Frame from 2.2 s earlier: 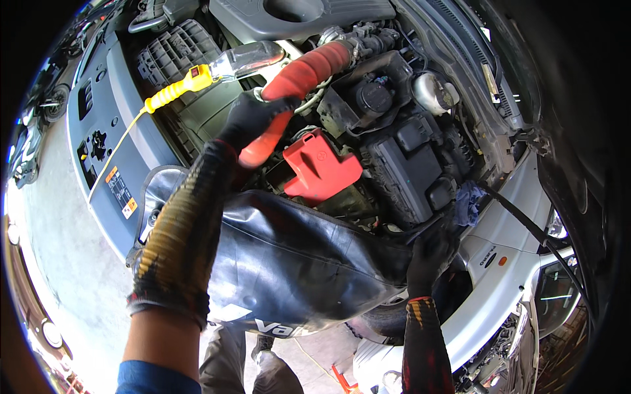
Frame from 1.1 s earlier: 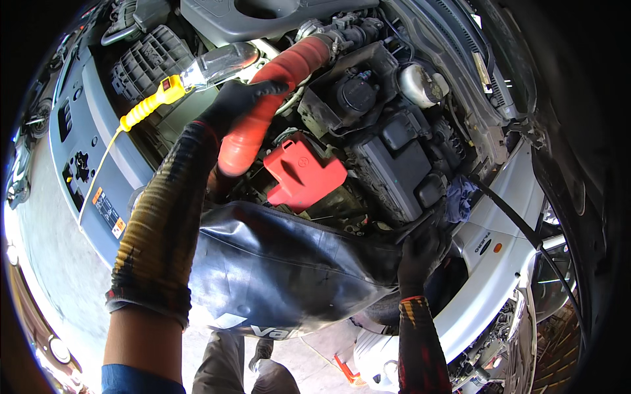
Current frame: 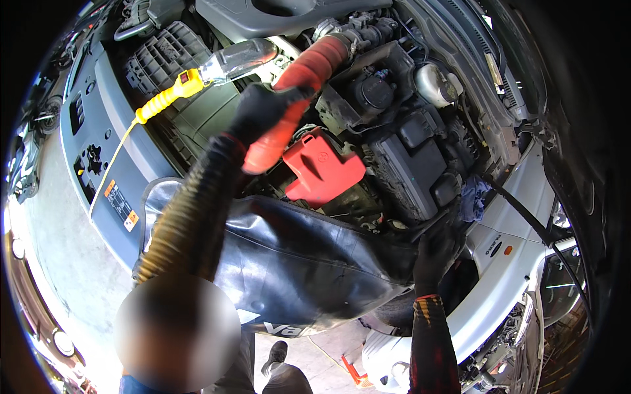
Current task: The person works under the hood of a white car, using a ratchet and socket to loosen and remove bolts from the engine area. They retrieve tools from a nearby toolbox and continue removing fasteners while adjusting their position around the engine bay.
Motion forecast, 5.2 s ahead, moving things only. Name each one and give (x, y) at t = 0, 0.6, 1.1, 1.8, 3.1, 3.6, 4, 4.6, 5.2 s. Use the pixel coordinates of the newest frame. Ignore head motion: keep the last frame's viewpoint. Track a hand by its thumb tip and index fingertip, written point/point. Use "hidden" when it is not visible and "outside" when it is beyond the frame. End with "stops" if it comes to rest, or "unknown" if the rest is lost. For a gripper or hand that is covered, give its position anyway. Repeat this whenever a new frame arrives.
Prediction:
red-orange intercooler hose: (287, 96) (279, 93) (291, 94) (294, 98) (308, 134) stops
left hand: (302, 93)/(274, 105) (307, 78)/(295, 83) (304, 92)/(295, 90) (307, 103)/(293, 100) (175, 155)/(154, 126) (171, 154)/(145, 128) (173, 153)/(147, 129) (170, 162)/(149, 134) (166, 166)/(148, 135)
right hand: (423, 238)/(446, 226) (423, 237)/(446, 226) (424, 237)/(447, 225) (424, 238)/(446, 226) (444, 238)/(465, 224) (450, 233)/(471, 223) (459, 238)/(477, 227) (434, 244)/(460, 235) (428, 244)/(456, 234)

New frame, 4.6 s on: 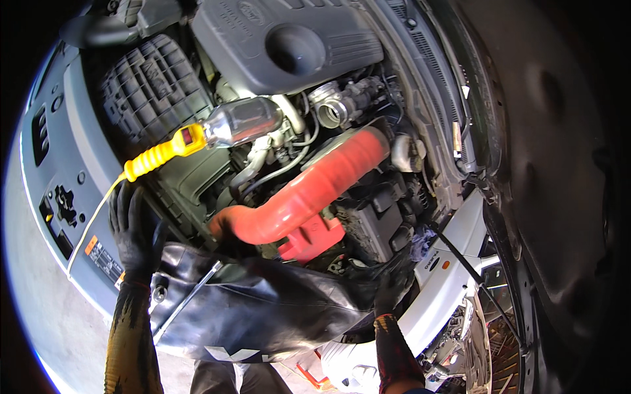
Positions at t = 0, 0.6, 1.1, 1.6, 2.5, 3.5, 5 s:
yellow-handled work light: (193, 139) (193, 139) (193, 139) (193, 139) (193, 139) (223, 152) (139, 128)
left hand: (159, 219)/(135, 186) (152, 220)/(133, 187) (150, 215)/(134, 183) (156, 215)/(137, 185) (162, 218)/(147, 187) (163, 220)/(146, 189) (171, 228)/(151, 195)
right hand: (385, 274)/(407, 266) (382, 275)/(404, 267) (381, 272)/(404, 264) (383, 271)/(405, 265) (304, 231)/(321, 201) (226, 164)/(227, 137) (291, 81)/(277, 79)

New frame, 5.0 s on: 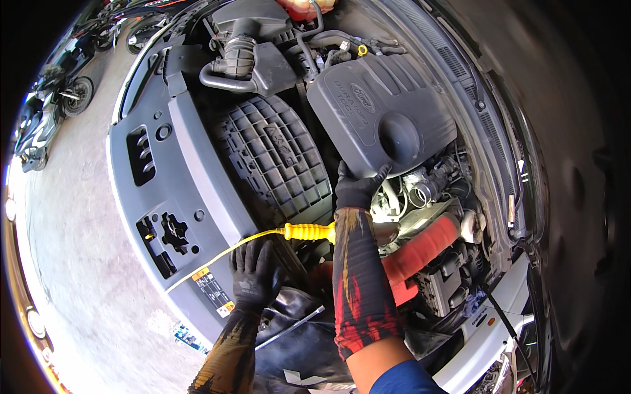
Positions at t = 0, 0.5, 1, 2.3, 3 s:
gray plastic Ford engine cover: (383, 110) (381, 110) (392, 110) (396, 101) (384, 111)
right hand: (391, 164)/(375, 155) (390, 175)/(375, 156) (431, 164)/(416, 147) (451, 139)/(436, 128) (414, 148)/(394, 143)

